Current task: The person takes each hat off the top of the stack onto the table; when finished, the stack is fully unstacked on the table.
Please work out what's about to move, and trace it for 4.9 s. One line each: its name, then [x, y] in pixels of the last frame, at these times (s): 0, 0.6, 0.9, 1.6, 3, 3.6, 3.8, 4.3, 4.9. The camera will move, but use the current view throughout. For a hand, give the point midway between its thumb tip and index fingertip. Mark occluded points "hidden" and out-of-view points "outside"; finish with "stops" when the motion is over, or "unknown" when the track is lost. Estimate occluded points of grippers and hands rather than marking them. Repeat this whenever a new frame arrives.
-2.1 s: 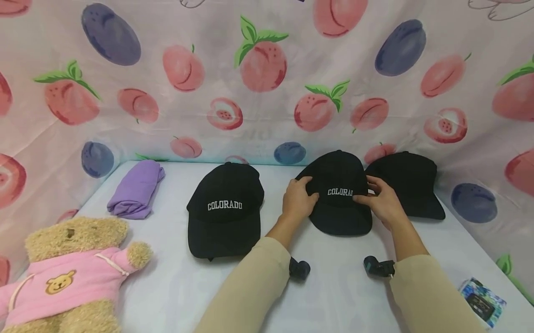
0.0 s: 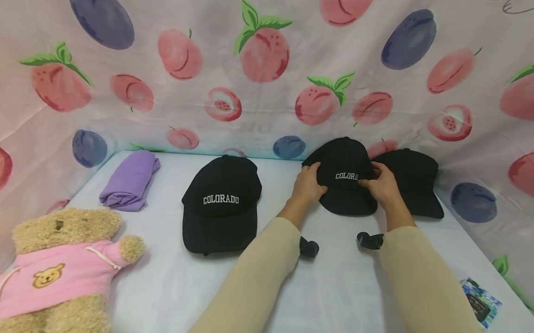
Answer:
right hand: [367, 171] [368, 169] [370, 169] [365, 164] [335, 172] [316, 173] [311, 173] [299, 168] [288, 162]

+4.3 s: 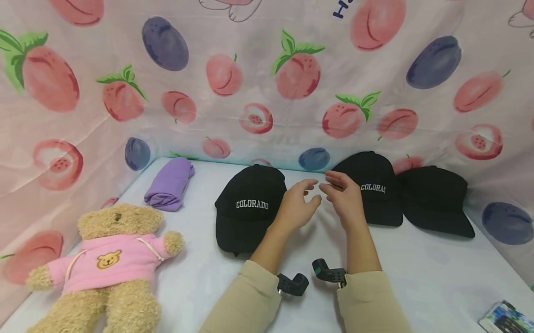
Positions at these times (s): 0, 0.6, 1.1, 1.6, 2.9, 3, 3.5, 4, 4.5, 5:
left hand: [320, 187] [309, 179] [284, 170] [253, 161] [233, 185] [233, 187] [234, 195] [234, 193] [234, 188] [235, 183]
right hand: [325, 178] [315, 171] [301, 174] [296, 177] [284, 190] [283, 192] [281, 195] [280, 193] [282, 188] [284, 185]

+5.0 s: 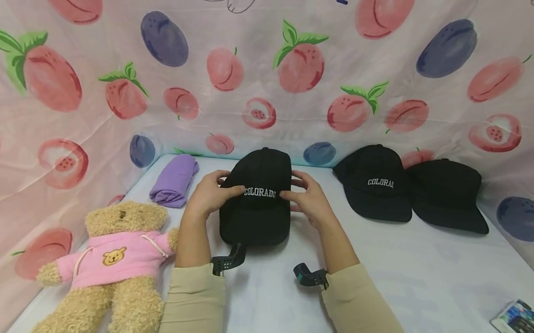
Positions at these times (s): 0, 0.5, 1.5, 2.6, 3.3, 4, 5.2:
black COLORADO cap: [258, 196] [260, 191] [274, 183] [291, 181] [302, 181] [317, 182] [328, 192]
left hand: [238, 179] [240, 174] [252, 166] [267, 165] [279, 166] [294, 168] [307, 180]
right hand: [287, 181] [290, 176] [303, 167] [320, 164] [331, 164] [344, 164] [355, 174]

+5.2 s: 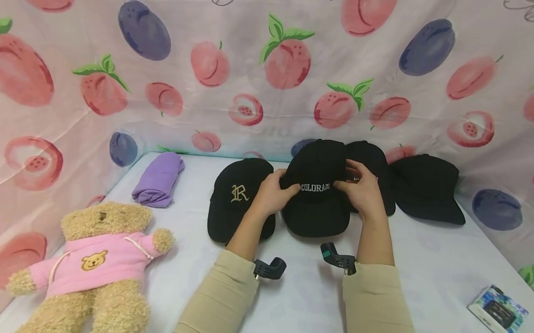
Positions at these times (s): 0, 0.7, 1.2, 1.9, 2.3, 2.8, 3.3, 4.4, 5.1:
black COLORADO cap: [315, 189] [307, 192] [303, 192] [298, 187] [299, 186] [301, 182] [297, 177] [304, 172] [305, 172]
left hand: [295, 176] [289, 178] [284, 177] [279, 172] [280, 172] [281, 169] [279, 165] [284, 163] [285, 164]
right hand: [342, 170] [334, 177] [327, 181] [323, 177] [323, 177] [322, 172] [320, 171] [323, 167] [325, 165]

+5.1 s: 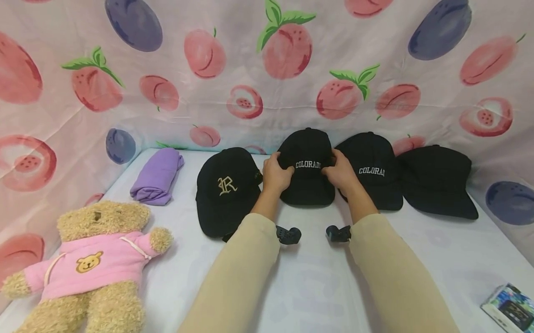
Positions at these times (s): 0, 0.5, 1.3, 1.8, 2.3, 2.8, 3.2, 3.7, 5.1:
left hand: [287, 158] [287, 159] [288, 162] [286, 165] [282, 166] [277, 159] [271, 156] [261, 152] [207, 164]
right hand: [328, 159] [329, 158] [328, 160] [327, 160] [318, 158] [310, 153] [308, 150] [303, 150] [275, 160]

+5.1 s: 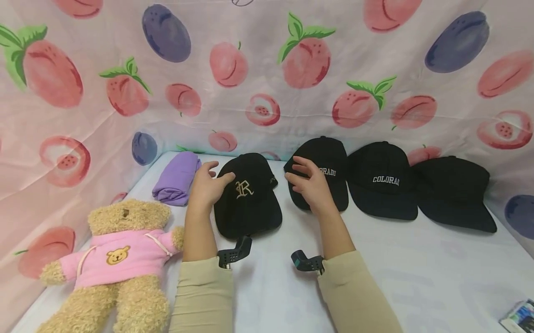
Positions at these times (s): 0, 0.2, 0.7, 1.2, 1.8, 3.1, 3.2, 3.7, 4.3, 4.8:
black cap with gold R: [247, 195] [247, 195] [248, 194] [248, 194] [247, 193] [249, 191] [249, 190] [251, 183] [256, 173] [260, 170]
left hand: [226, 167] [225, 171] [229, 181] [229, 182] [231, 179] [233, 176] [234, 174] [235, 167] [242, 158] [244, 157]
right hand: [291, 165] [288, 168] [274, 179] [270, 183] [267, 186] [270, 182] [271, 182] [273, 175] [278, 166] [279, 164]

